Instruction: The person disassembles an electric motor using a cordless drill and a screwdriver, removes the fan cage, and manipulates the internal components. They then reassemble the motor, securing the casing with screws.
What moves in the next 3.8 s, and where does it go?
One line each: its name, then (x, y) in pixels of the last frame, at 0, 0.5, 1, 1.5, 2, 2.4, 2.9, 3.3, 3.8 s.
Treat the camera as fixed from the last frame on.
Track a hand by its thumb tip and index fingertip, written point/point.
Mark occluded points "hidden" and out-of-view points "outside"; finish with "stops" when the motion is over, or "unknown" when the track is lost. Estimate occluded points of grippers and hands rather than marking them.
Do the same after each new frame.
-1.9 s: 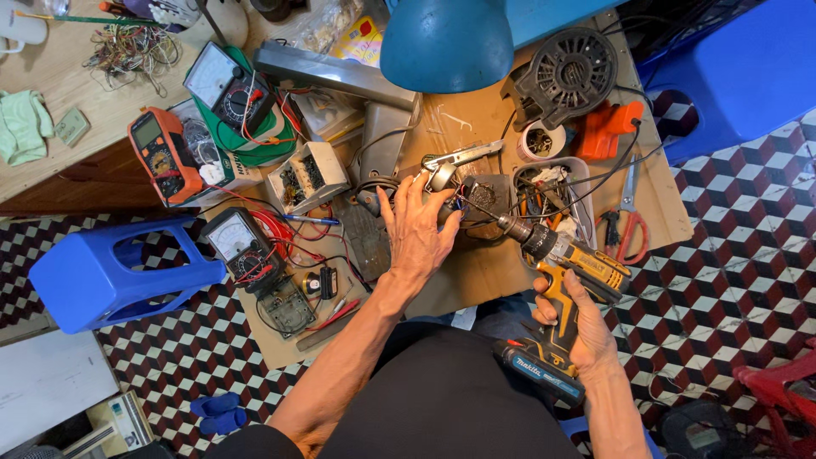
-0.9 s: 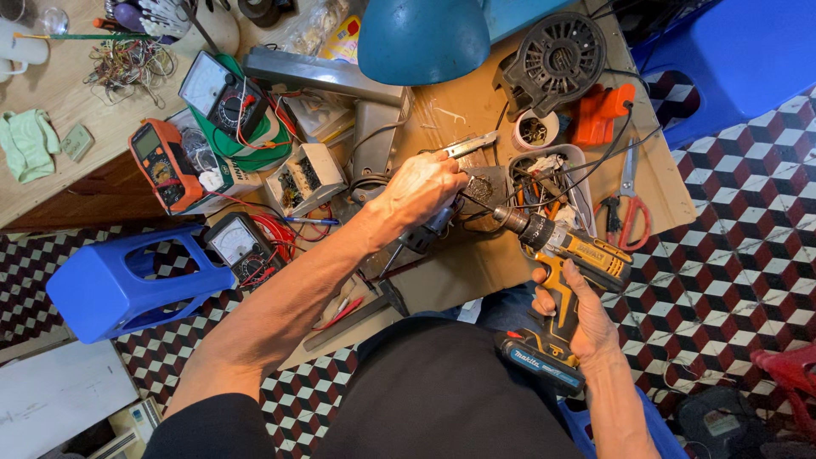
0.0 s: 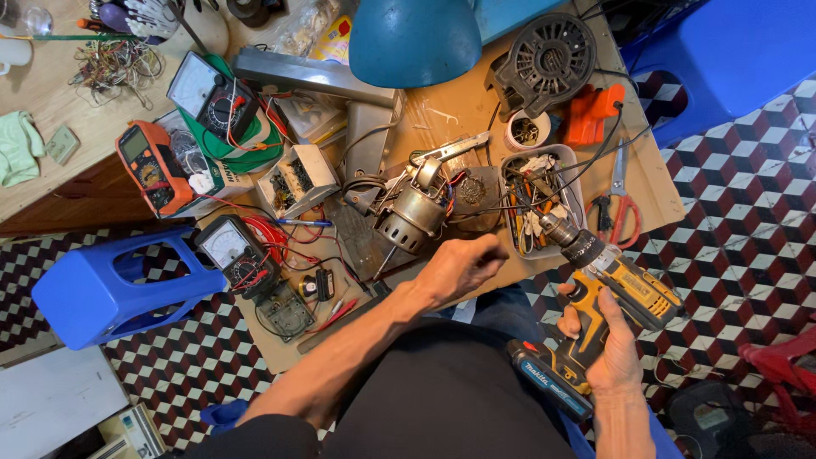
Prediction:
yellow and black cordless drill: (604, 291) (605, 305) (598, 310) (605, 324) (576, 297) (558, 277) (554, 272) stops
left hand: (500, 263)/(501, 254) (448, 213)/(459, 208) (447, 212)/(455, 193) (467, 221)/(473, 202) (458, 202)/(467, 201) (458, 207)/(456, 187) (466, 208)/(452, 185) (466, 209)/(445, 191) (437, 207)/(423, 182)
right hand: (605, 292)/(588, 274) (599, 311)/(583, 286) (590, 316)/(577, 289) (598, 326)/(588, 299) (568, 297)/(557, 278) (547, 281)/(538, 266) (540, 278)/(532, 262) (542, 279)/(534, 261) (551, 273)/(532, 260)

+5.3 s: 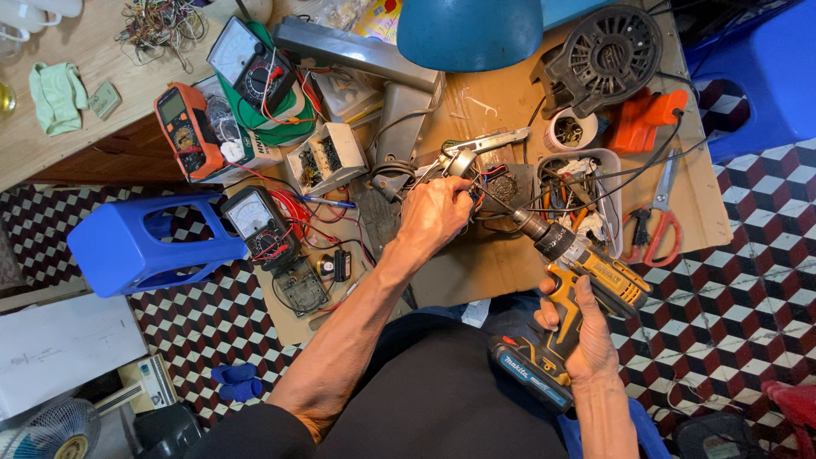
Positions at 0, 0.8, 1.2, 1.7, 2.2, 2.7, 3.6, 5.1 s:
yellow and black cordless drill: (580, 278) (598, 293) (611, 319) (648, 325) (680, 312) (690, 286) (777, 202) hidden
left hand: (463, 195)/(468, 182) (431, 174)/(442, 159) (391, 189)/(391, 175) (405, 200)/(407, 192) (405, 196)/(420, 199) (411, 204)/(428, 204) (403, 204)/(396, 200) (334, 195)/(350, 185)
right hand: (586, 282)/(560, 269) (599, 290)/(580, 269) (595, 322)/(591, 292) (619, 322)/(622, 293) (649, 305)/(655, 273) (655, 282)/(641, 265) (795, 179)/(758, 174) (615, 86)/(632, 53)

